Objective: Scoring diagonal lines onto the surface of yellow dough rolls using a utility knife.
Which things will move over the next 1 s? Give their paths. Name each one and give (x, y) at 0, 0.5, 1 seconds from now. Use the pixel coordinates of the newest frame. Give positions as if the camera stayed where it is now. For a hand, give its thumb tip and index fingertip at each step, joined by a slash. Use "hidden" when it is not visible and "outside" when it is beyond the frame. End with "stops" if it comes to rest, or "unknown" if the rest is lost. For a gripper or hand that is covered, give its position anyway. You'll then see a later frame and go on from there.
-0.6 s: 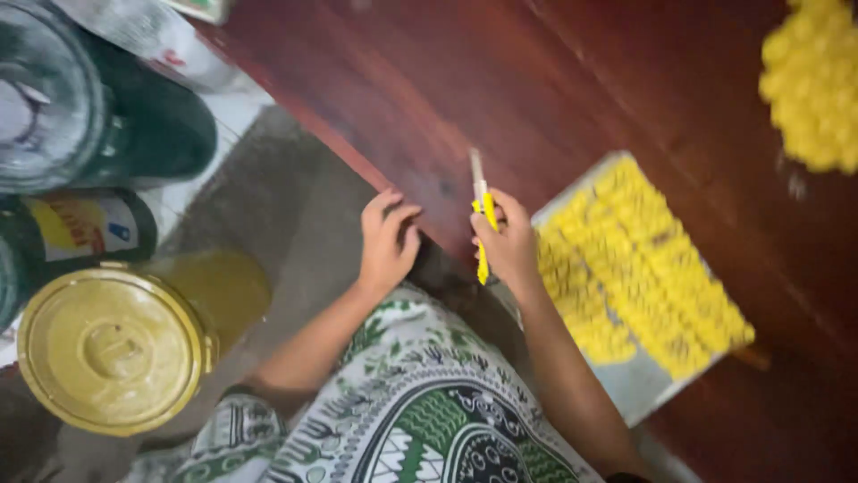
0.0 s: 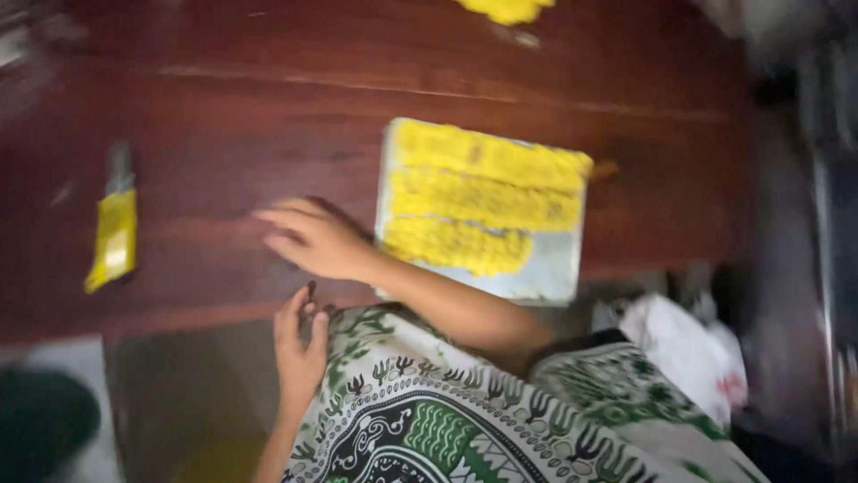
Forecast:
left hand: (318, 317)/(302, 290) (350, 272)/(342, 259) (327, 254)/(327, 253)
right hand: (273, 243)/(260, 213) (583, 312)/(578, 306) (554, 291)/(538, 295)

